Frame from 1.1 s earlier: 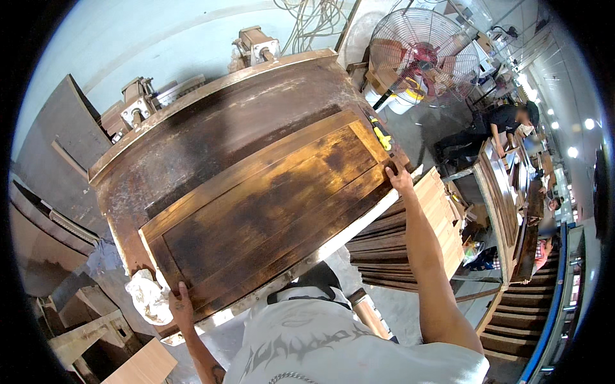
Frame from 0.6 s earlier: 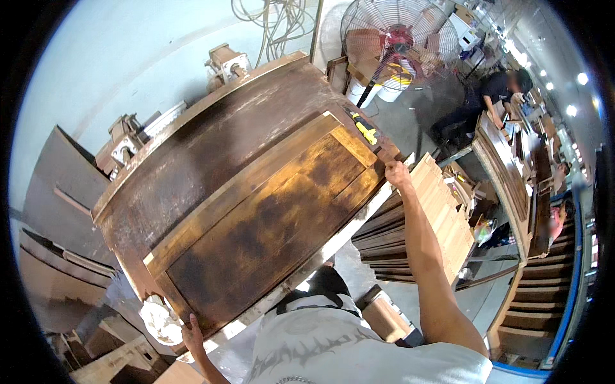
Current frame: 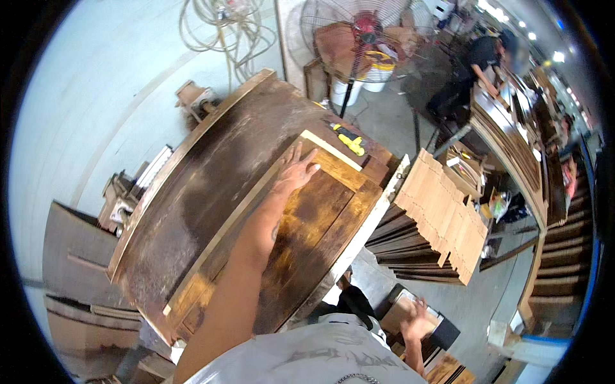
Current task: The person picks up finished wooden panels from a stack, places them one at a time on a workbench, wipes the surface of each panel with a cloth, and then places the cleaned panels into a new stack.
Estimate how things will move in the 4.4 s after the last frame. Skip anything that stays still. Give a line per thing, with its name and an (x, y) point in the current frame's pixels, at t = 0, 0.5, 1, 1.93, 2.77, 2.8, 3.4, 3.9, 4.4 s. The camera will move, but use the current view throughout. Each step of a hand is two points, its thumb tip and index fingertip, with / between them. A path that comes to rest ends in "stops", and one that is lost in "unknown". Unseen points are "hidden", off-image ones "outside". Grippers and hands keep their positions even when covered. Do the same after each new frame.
dark stained wooden panel: hidden hidden (464, 256) (448, 188) (198, 206) (212, 207) (203, 208) (204, 214) (204, 206)
left hand: (319, 166)/(315, 149) (316, 162)/(313, 156) (380, 241)/(378, 248) (449, 252)/(460, 232) (181, 253)/(195, 250) (180, 254)/(194, 253) (161, 266)/(150, 274) (163, 270)/(153, 279) (161, 273)/(151, 281)
right hand: (408, 316)/(413, 304) (433, 343)/(441, 339) (474, 253)/(463, 258) (543, 195)/(538, 138) (268, 129)/(287, 123) (266, 130)/(283, 122) (272, 137)/(271, 127) (274, 132)/(278, 122) (264, 138)/(268, 124)

